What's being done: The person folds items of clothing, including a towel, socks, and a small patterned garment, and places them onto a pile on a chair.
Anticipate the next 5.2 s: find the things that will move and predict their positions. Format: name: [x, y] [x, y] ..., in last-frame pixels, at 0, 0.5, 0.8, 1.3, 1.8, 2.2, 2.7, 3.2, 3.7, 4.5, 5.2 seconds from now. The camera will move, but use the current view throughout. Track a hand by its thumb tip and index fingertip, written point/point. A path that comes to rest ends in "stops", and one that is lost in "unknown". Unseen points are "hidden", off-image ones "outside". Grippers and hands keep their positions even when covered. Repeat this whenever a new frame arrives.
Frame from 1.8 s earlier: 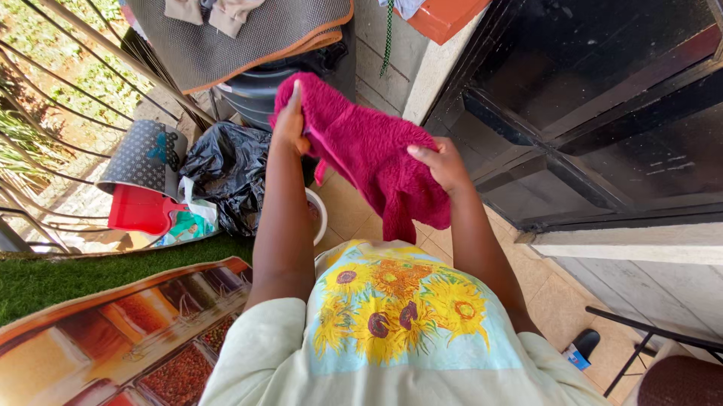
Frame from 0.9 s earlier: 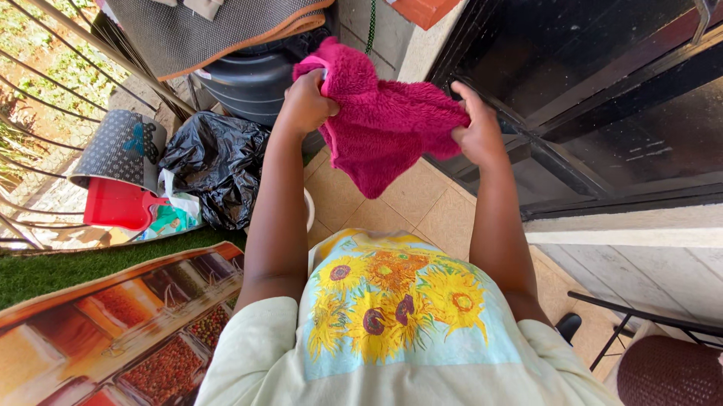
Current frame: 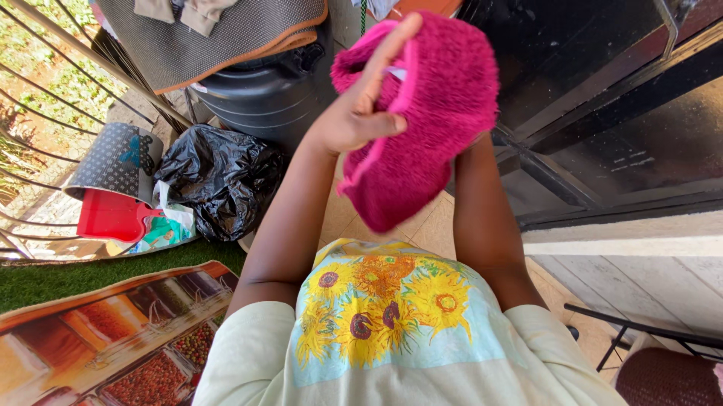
magenta fleece garment: [424, 113] [413, 140] [413, 151] [392, 144] [398, 95] [383, 38] outside outside outside outside outside
left hand: [395, 125]/[396, 25] [406, 140]/[386, 38] [399, 149]/[395, 84] [366, 75]/[338, 19] [366, 110]/outside [348, 14]/outside [334, 36]/outside outside outside outside outside
right hand: [427, 87]/[419, 65] [420, 90]/[404, 60] [439, 87]/[433, 73] [435, 155]/[384, 121] [418, 121]/[401, 54] [413, 5]/outside outside [383, 5]/outside outside outside outside

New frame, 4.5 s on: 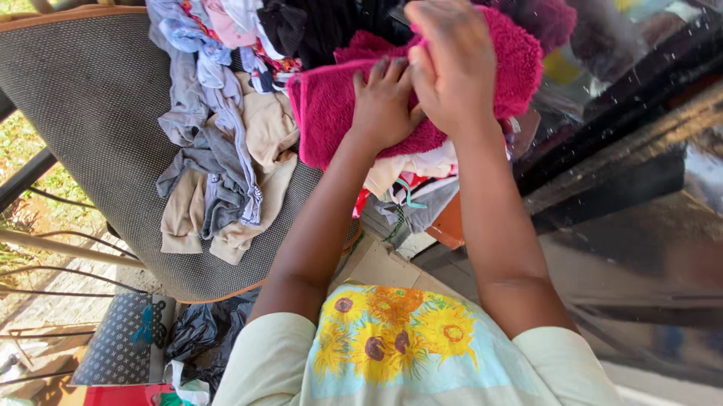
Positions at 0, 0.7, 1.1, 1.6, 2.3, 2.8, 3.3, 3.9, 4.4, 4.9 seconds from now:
magenta fleece garment: [412, 96] [402, 107] [356, 131] stops
small grey tights: [211, 169] [211, 169] [217, 166] [180, 246] [204, 235] [179, 243] [206, 258] [132, 284] [132, 274] outside
left hand: [424, 106]/[414, 56] [327, 132]/[310, 106] [273, 188]/[251, 178] [278, 205]/[263, 177] [248, 208]/[253, 204] [263, 207]/[259, 194] [284, 221]/[277, 200] [249, 202]/[237, 199] [243, 196]/[245, 190] [175, 192]/[170, 178]
right hand: [425, 60]/[425, 28] [438, 74]/[438, 64] [389, 106]/[390, 97] [282, 210]/[273, 186] [335, 154]/[319, 161] [330, 153]/[301, 164] [329, 183]/[318, 165] [315, 180]/[316, 164] [285, 250]/[281, 220] [261, 149]/[275, 140]

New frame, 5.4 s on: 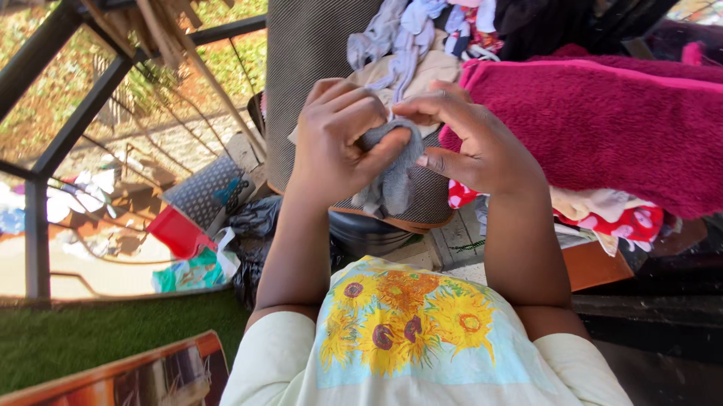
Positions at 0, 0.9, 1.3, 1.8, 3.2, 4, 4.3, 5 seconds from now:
small grey tights: [393, 164] [287, 165] [308, 153] [351, 160] [390, 140] [545, 152] [524, 209] [669, 298]
left hand: [408, 135]/[377, 129] [289, 153]/[259, 135] [307, 139]/[267, 132] [318, 127]/[310, 120] [420, 140]/[384, 60] [463, 200]/[476, 188] [504, 206]/[516, 188] [610, 291]/[695, 218]
right hand: [417, 160]/[405, 112] [343, 137]/[352, 107] [343, 119]/[356, 106] [406, 125]/[411, 110] [409, 127]/[418, 98] [610, 83]/[605, 64] [563, 174]/[587, 103] [658, 268]/[674, 238]

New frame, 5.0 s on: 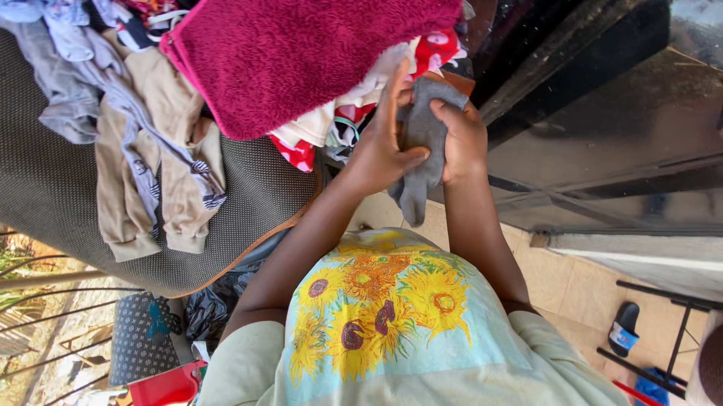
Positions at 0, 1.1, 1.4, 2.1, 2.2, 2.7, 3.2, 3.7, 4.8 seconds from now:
small grey tights: [425, 141] [426, 146] [382, 146] stops
lavender patterned baby tights: [127, 99] [127, 99] [127, 99] [207, 146] [219, 146] [221, 150] [206, 136] [209, 114] [176, 127]
left hand: [423, 158]/[400, 63] [408, 163]/[401, 129] [288, 159]/[294, 153] [281, 217]/[285, 210] [262, 212]/[267, 207] [229, 182]/[203, 147] [212, 170]/[203, 138] [174, 118]/[175, 120] [131, 104]/[89, 59]
right hand: [436, 108]/[426, 78] [416, 121]/[438, 95] [406, 101]/[422, 82] [236, 143]/[223, 147] [231, 153]/[219, 153] [240, 158]/[230, 152] [210, 109]/[188, 85] [213, 75]/[197, 78] [195, 132]/[183, 93]

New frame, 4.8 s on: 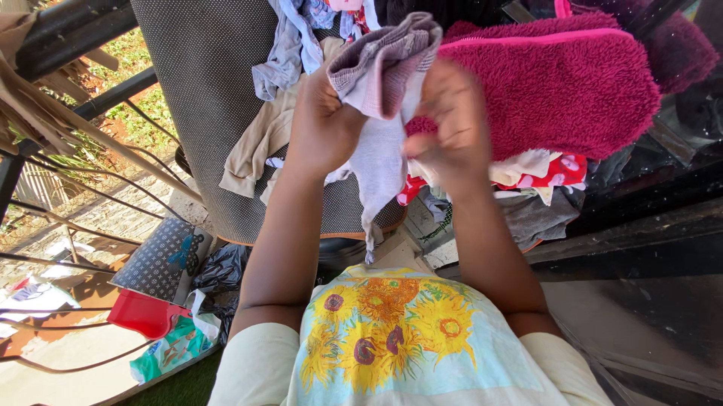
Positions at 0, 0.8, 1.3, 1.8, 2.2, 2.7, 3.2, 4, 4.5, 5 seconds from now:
lavender patterned baby tights: [384, 113] [357, 104] [361, 108] [365, 112] [368, 117] [357, 127] [352, 126] [345, 132] stops
right hand: [422, 134]/[418, 94] [378, 165]/[366, 161] [387, 187]/[384, 161] [365, 157]/[349, 141] [370, 124]/[360, 106] [362, 142]/[355, 128] [355, 139]/[349, 132] [359, 134]/[346, 124] [347, 155]/[337, 135] [353, 140]/[342, 129]

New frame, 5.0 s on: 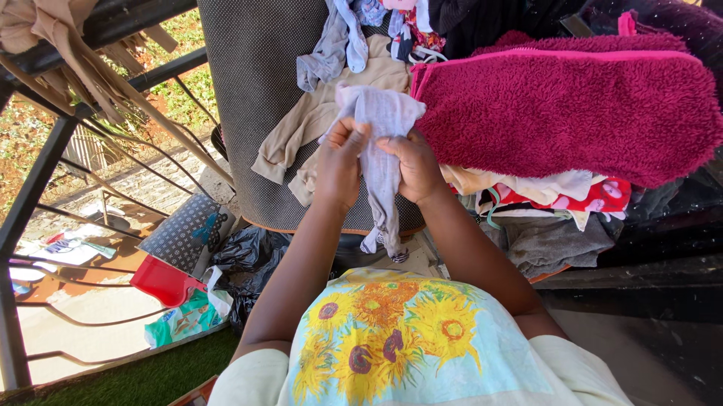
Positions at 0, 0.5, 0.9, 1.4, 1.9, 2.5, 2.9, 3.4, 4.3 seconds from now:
lavender patterned baby tights: [382, 135] [435, 108] [425, 126] [444, 109] [444, 106] [462, 95] [443, 96] [395, 110] [406, 124]
left hand: [363, 124]/[362, 124] [398, 201]/[411, 178] [397, 181]/[395, 185] [381, 181]/[380, 166] [353, 133]/[355, 123] [357, 150]/[357, 150] [368, 152]/[356, 149] [383, 107]/[400, 82] [399, 121]/[404, 98]
right hand: [385, 141]/[375, 128] [441, 99]/[439, 83] [449, 90]/[432, 85] [495, 70]/[472, 52] [476, 84]/[466, 67] [511, 62]/[501, 51] [479, 77]/[461, 63] [402, 130]/[389, 99] [416, 123]/[403, 97]

